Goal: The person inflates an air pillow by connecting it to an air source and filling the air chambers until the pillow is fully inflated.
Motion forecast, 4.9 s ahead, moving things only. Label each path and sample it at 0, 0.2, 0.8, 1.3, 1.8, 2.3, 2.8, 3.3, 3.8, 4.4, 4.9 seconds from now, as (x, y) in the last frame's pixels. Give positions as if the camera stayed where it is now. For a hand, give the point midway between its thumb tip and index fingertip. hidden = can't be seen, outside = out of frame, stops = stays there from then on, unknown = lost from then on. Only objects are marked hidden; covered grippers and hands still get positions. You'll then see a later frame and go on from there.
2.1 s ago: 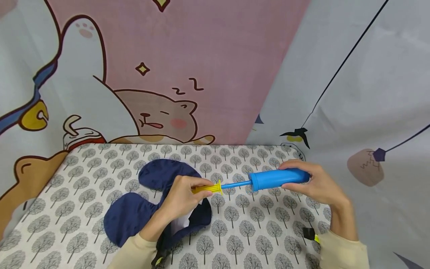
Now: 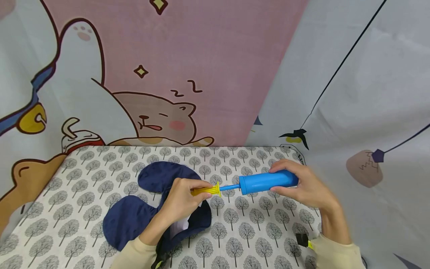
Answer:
blue hand air pump with yellow nozzle: (258, 183) (250, 184) (252, 185) (261, 182) (242, 188) (252, 185) (265, 181) (248, 186) (247, 187) (268, 179) (250, 184)
right hand: (276, 183) (267, 185) (269, 185) (279, 181) (258, 189) (268, 185) (281, 180) (263, 186) (263, 187) (283, 179) (265, 183)

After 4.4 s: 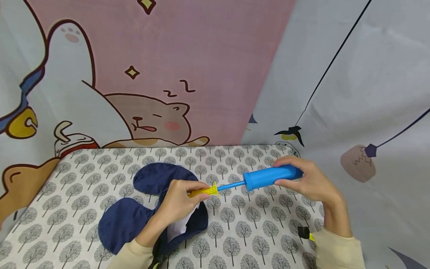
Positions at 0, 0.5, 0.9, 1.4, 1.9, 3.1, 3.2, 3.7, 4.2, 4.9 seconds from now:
blue hand air pump with yellow nozzle: (263, 178) (245, 182) (238, 186) (248, 182) (260, 180) (270, 176) (274, 176) (261, 178) (242, 184) (250, 182)
right hand: (278, 177) (260, 182) (252, 186) (265, 182) (279, 177) (289, 174) (293, 174) (279, 178) (259, 185) (270, 181)

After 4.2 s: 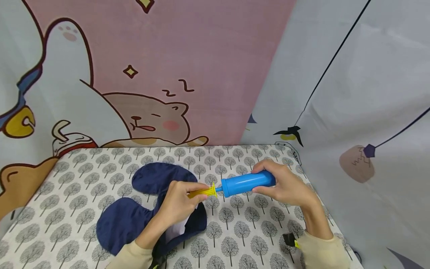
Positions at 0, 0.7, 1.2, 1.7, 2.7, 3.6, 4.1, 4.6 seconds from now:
blue hand air pump with yellow nozzle: (241, 184) (248, 182) (269, 176) (255, 179) (250, 180) (263, 176) (241, 182) (242, 183)
right hand: (257, 185) (268, 181) (289, 173) (273, 176) (268, 178) (281, 174) (259, 181) (261, 181)

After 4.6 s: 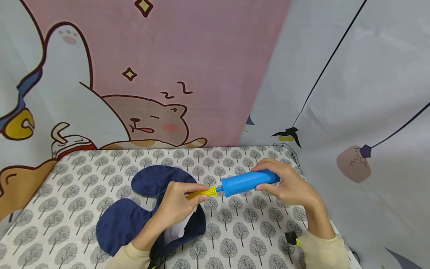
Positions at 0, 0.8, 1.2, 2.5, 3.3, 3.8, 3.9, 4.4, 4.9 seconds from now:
blue hand air pump with yellow nozzle: (241, 183) (271, 175) (257, 178) (256, 179) (246, 181) (233, 185) (235, 184) (254, 178) (254, 179)
right hand: (259, 181) (289, 172) (275, 175) (273, 176) (263, 180) (250, 185) (253, 184) (271, 175) (272, 176)

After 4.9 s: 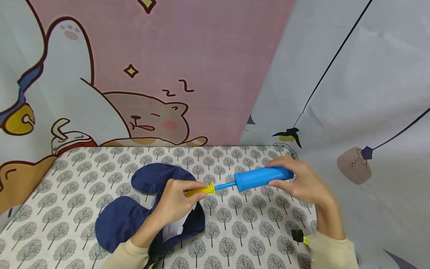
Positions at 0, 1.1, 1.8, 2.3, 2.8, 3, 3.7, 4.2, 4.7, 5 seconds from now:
blue hand air pump with yellow nozzle: (254, 179) (252, 179) (257, 178) (238, 185) (250, 181) (259, 178) (254, 180) (235, 187) (253, 180) (267, 176)
right hand: (272, 177) (271, 177) (276, 176) (256, 184) (269, 179) (278, 175) (272, 179) (253, 187) (272, 178) (285, 176)

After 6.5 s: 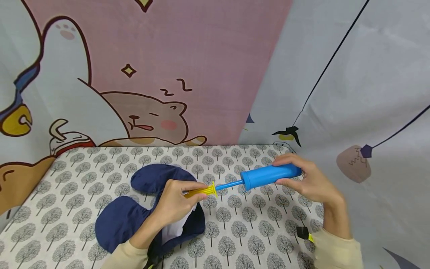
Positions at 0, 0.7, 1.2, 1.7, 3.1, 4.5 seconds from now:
blue hand air pump with yellow nozzle: (260, 177) (248, 180) (235, 185) (258, 179) (240, 184) (234, 184)
right hand: (280, 175) (267, 180) (253, 185) (276, 177) (258, 183) (252, 183)

